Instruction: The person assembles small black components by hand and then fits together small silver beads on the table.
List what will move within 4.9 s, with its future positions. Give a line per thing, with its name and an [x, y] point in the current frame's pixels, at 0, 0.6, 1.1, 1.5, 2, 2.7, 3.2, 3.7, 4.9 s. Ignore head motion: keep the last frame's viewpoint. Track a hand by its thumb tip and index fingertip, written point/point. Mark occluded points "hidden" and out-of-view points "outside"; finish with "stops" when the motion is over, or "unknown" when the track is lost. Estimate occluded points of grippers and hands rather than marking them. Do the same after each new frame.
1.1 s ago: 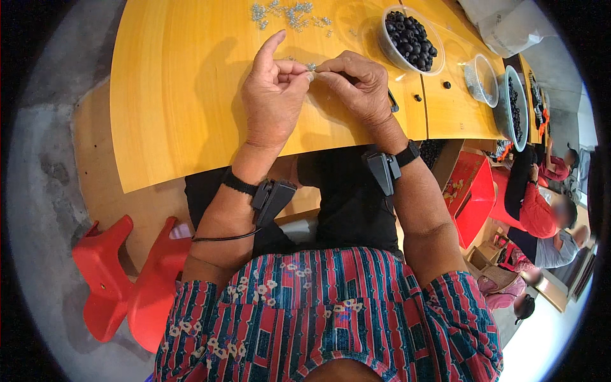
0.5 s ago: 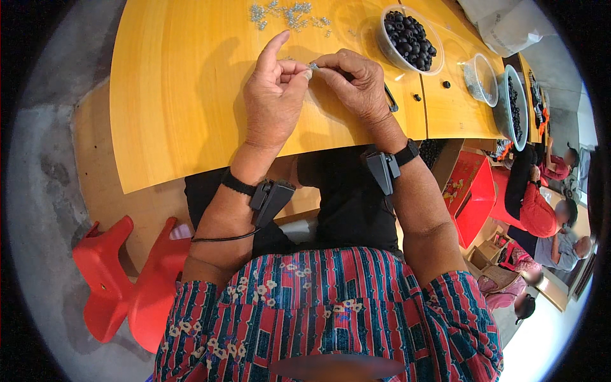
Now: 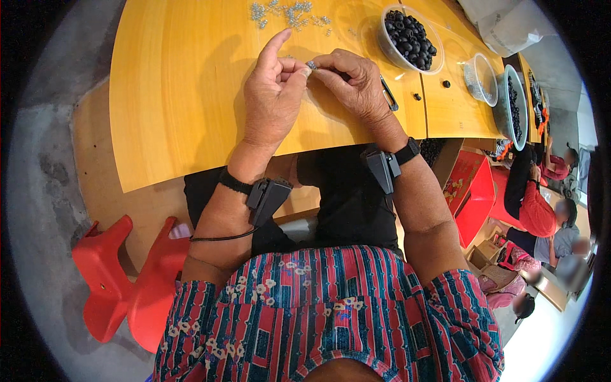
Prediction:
small silver bead piece: [311, 65] [312, 66] [311, 69] [312, 81] [309, 80] [275, 68] [262, 63] hidden hidden
left hand: [303, 72]/[290, 38] [305, 73]/[292, 38] [308, 74]/[301, 40] [309, 82]/[305, 41] [305, 80]/[309, 47] [275, 63]/[268, 31] [262, 62]/[250, 36] [258, 78]/[249, 56] [288, 134]/[289, 115]
right hand: [317, 74]/[315, 67] [321, 74]/[321, 72] [321, 77]/[319, 74] [318, 87]/[317, 81] [320, 84]/[319, 79] [329, 80]/[331, 78] [334, 79]/[334, 76] [337, 87]/[336, 81] [388, 142]/[387, 135]

